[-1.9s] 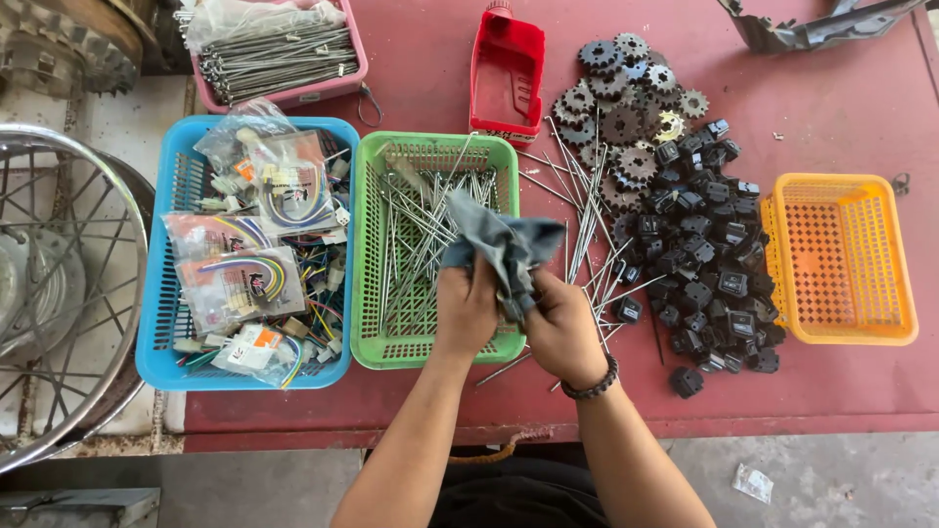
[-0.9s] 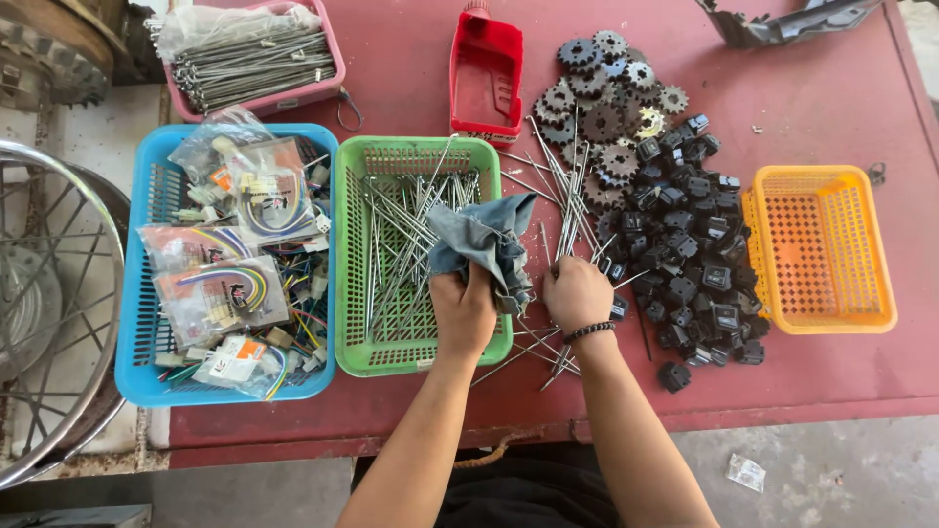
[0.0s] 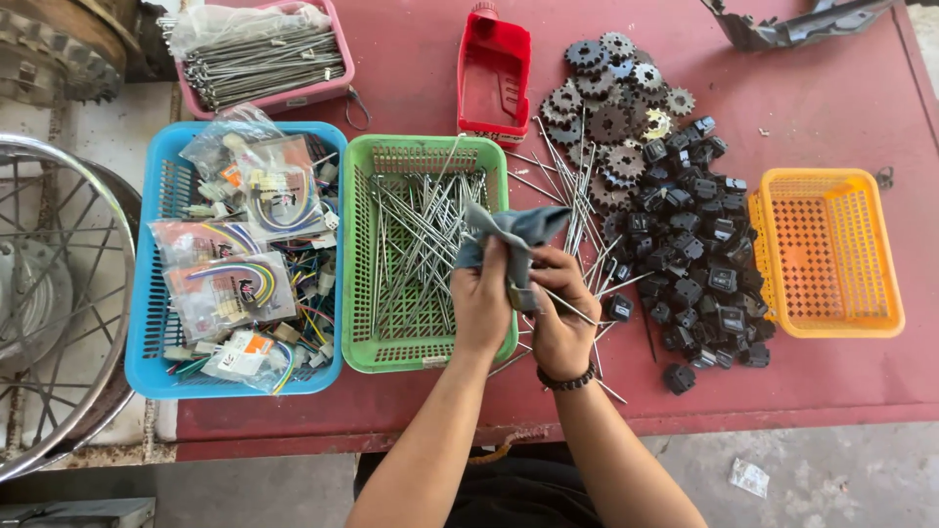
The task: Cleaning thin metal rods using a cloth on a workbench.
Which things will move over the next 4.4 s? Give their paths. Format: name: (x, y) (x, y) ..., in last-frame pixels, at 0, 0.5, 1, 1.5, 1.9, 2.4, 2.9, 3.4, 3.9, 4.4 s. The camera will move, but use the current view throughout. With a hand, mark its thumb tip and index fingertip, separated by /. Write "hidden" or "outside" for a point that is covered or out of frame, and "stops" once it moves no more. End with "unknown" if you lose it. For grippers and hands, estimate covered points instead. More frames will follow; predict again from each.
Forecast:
blue-grey cloth: (509, 242) (500, 229) (484, 220) (513, 229) (473, 206) (356, 199) (485, 223) (497, 236) (496, 205) (480, 219)
thin metal rod: (540, 287) (476, 250) (469, 246) (468, 232) (479, 232) (506, 227) hidden hidden hidden hidden
thin metal rod: hidden hidden hidden hidden hidden hidden hidden hidden (507, 233) (474, 254)
left hand: (490, 238)/(515, 251) (480, 215)/(502, 240) (463, 220)/(494, 244) (503, 225)/(522, 253) (463, 204)/(483, 224) (308, 192)/(345, 177) (465, 207)/(492, 209) (480, 215)/(508, 233) (463, 200)/(504, 216) (449, 198)/(493, 225)
right hand: (529, 287)/(528, 282) (526, 284)/(531, 311) (530, 284)/(520, 290) (539, 271)/(533, 262) (543, 277)/(529, 284) (564, 269)/(551, 273) (556, 257)/(574, 260) (567, 258)/(574, 262) (542, 290)/(530, 291) (519, 305)/(515, 310)

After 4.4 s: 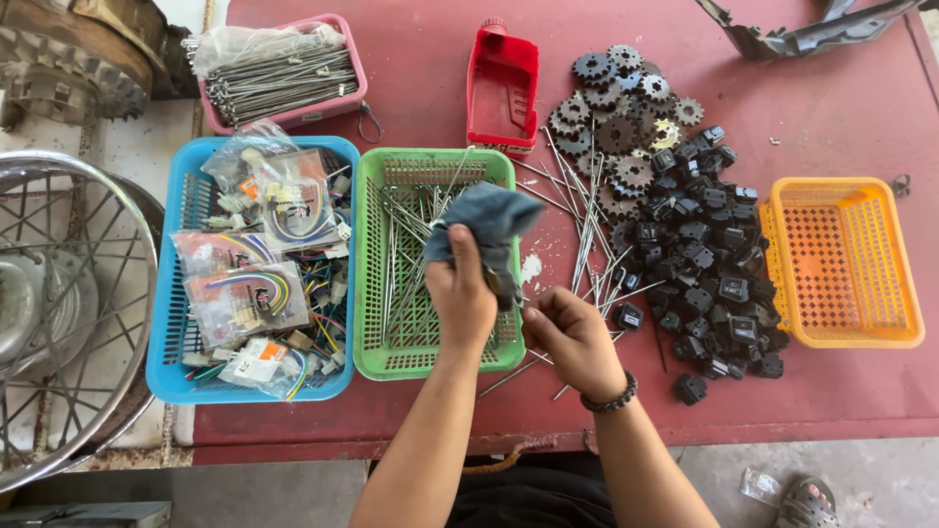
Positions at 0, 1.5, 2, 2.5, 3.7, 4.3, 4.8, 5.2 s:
blue-grey cloth: (486, 230) (473, 234) (502, 249) (500, 228) (551, 244) (432, 204) (496, 241) (518, 217)
thin metal rod: hidden hidden hidden (579, 202) (506, 217) hidden hidden hidden
left hand: (455, 211)/(498, 236) (457, 221)/(485, 231) (508, 227)/(528, 255) (485, 215)/(524, 242) (544, 219)/(555, 267) (411, 200)/(449, 209) (467, 222)/(518, 246) (483, 204)/(521, 229)
right hand: (527, 314)/(523, 319) (518, 263)/(529, 251) (593, 258)/(601, 255) (604, 265)/(593, 271) (560, 272)/(554, 279) (547, 262)/(565, 256) (578, 256)/(584, 260) (538, 294)/(525, 298)

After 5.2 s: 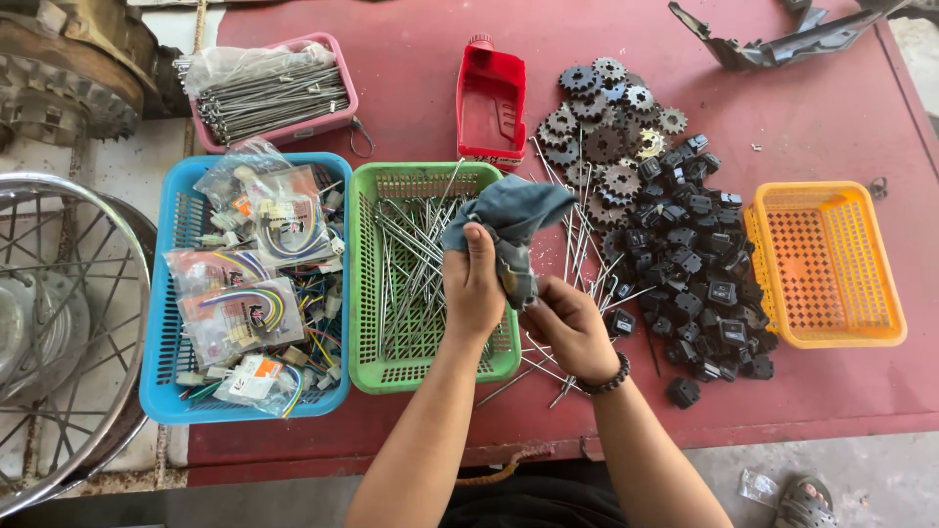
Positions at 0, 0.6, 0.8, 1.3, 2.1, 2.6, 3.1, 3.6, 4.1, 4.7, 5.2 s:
blue-grey cloth: (509, 224) (515, 240) (475, 230) (495, 233) (418, 225) (482, 245) (510, 226) (506, 252) (495, 228) (474, 240) (388, 232)
thin metal rod: (506, 264) (499, 262) (480, 276) (501, 256) hidden hidden hidden hidden hidden hidden hidden
thin metal rod: hidden hidden hidden hidden hidden hidden (511, 260) (511, 286) (492, 255) (482, 270) (476, 206)
left hand: (475, 212)/(512, 236) (474, 226)/(512, 241) (426, 225)/(465, 233) (480, 225)/(514, 244) (386, 226)/(423, 238) (452, 239)/(495, 250) (479, 221)/(521, 231) (490, 234)/(514, 255) (480, 211)/(504, 229) (457, 219)/(483, 234) (369, 238)/(402, 239)
right hand: (531, 299)/(518, 303) (533, 304)/(528, 317) (540, 311)/(539, 337) (551, 294)/(547, 328) (502, 296)/(515, 271) (570, 271)/(578, 275) (543, 324)/(527, 326) (548, 337)/(544, 342) (543, 320)/(521, 324) (524, 318)/(542, 327) (513, 264)/(503, 273)

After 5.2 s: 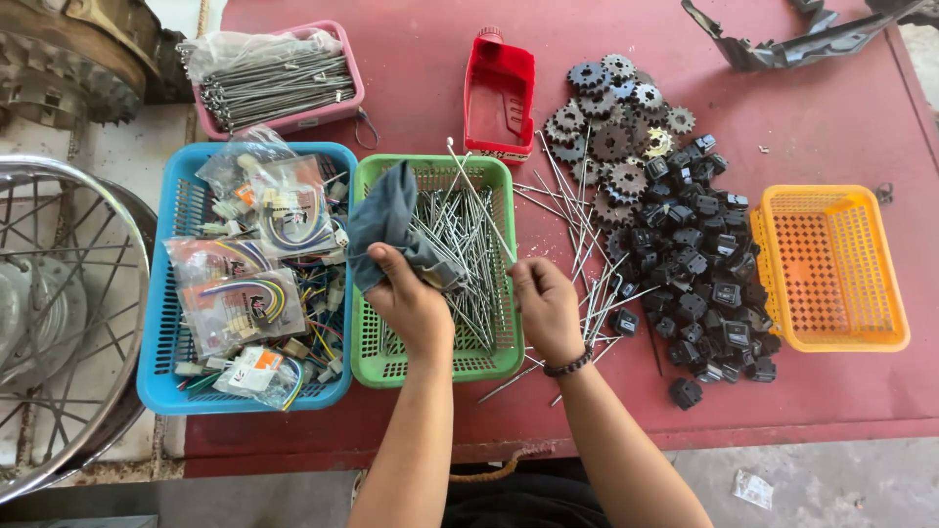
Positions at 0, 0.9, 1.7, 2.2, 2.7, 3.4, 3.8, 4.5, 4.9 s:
blue-grey cloth: (396, 229) (490, 236) (518, 229) (487, 219) (514, 238) (452, 226) (426, 224) (485, 248) (488, 252)
thin metal rod: hidden (567, 241) (512, 256) (496, 270) (495, 250) (486, 248) hidden hidden hidden
left hand: (378, 234)/(410, 237) (485, 224)/(509, 240) (502, 218)/(525, 206) (450, 199)/(494, 228) (489, 221)/(523, 249) (437, 212)/(461, 227) (404, 215)/(443, 225) (462, 240)/(493, 267) (486, 237)/(504, 259)
right hand: (518, 264)/(507, 274) (607, 289)/(591, 291) (551, 305)/(569, 308) (553, 316)/(542, 321) (554, 305)/(544, 287) (560, 284)/(551, 299) (526, 287)/(543, 273) (524, 222)/(526, 232) (579, 279)/(545, 264)

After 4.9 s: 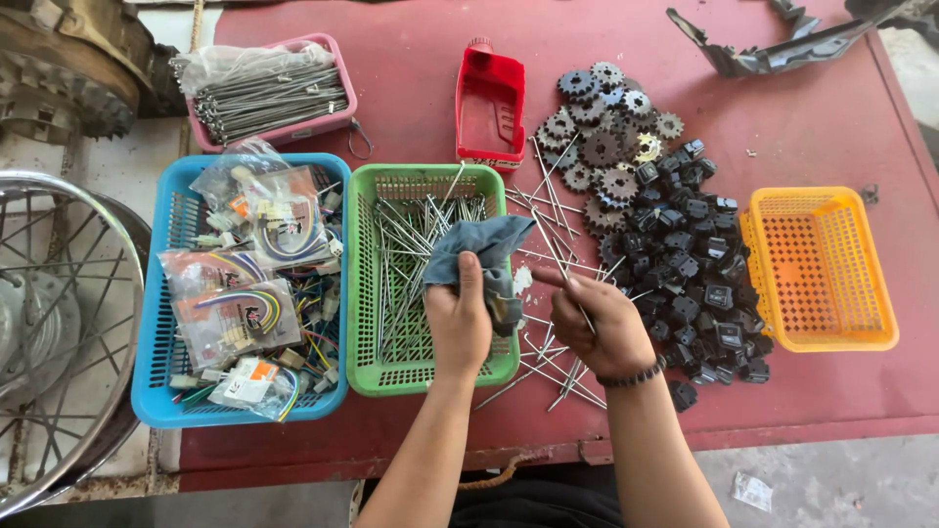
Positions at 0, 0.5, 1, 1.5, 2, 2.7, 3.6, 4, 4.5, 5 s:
blue-grey cloth: (481, 257) (484, 246) (519, 251) (506, 262) (510, 261) (457, 278) (498, 257) (467, 262) (459, 256) (513, 284)
thin metal rod: (562, 268) (486, 275) (520, 269) (484, 275) (496, 273) (454, 231) hidden hidden hidden hidden
left hand: (478, 242)/(497, 263) (462, 227)/(492, 252) (538, 279)/(542, 259) (469, 253)/(497, 250) (480, 267)/(495, 253) (437, 269)/(471, 274) (472, 257)/(505, 289) (443, 253)/(478, 271) (433, 252)/(473, 267) (496, 280)/(517, 297)
right hand: (572, 282)/(538, 267) (534, 339)/(520, 338) (554, 311)/(558, 318) (534, 342)/(530, 354) (539, 335)/(532, 323) (493, 293)/(483, 275) (532, 289)/(516, 281) (542, 331)/(532, 338) (533, 319)/(527, 344) (506, 303)/(508, 315)

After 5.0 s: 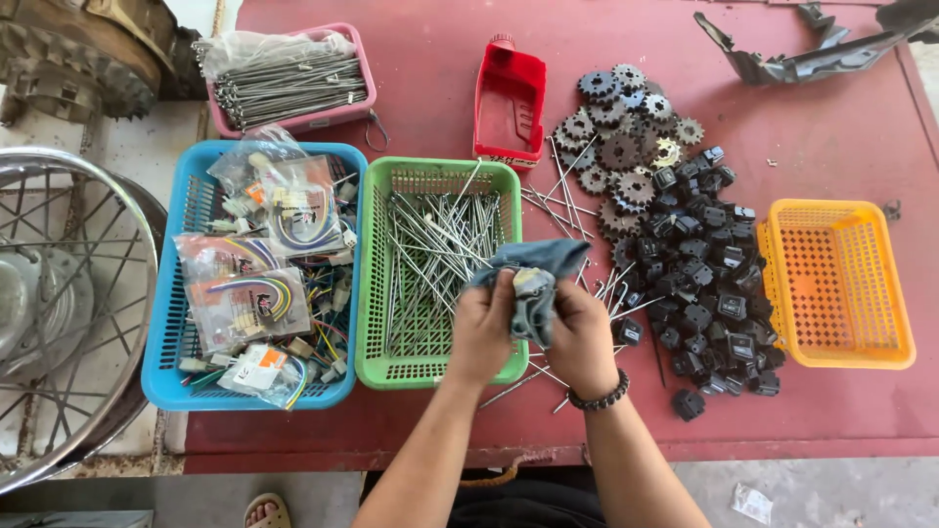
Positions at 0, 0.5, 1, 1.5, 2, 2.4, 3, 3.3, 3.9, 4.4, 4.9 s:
blue-grey cloth: (530, 279) (484, 257) (480, 260) (468, 247) (480, 254) (514, 247) (497, 235) (480, 238) (453, 243) (416, 244) (474, 260)
thin metal rod: hidden hidden hidden hidden hidden (662, 241) (527, 271) (521, 269) (480, 290) (501, 241) hidden
left hand: (513, 273)/(533, 291) (453, 258)/(489, 271) (446, 254)/(480, 271) (438, 253)/(469, 260) (443, 254)/(477, 266) (485, 236)/(514, 262) (482, 234)/(500, 245) (464, 238)/(487, 255) (488, 239)/(507, 261) (395, 261)/(421, 263) (461, 260)/(481, 268)
right hand: (522, 297)/(523, 309) (558, 232)/(576, 227) (566, 246)/(578, 245) (543, 218)/(547, 216) (584, 241)/(590, 243) (622, 221)/(626, 220) (585, 306)/(584, 293) (575, 296)/(564, 291) (547, 294)/(544, 291) (531, 275)/(535, 271) (566, 229)/(572, 230)

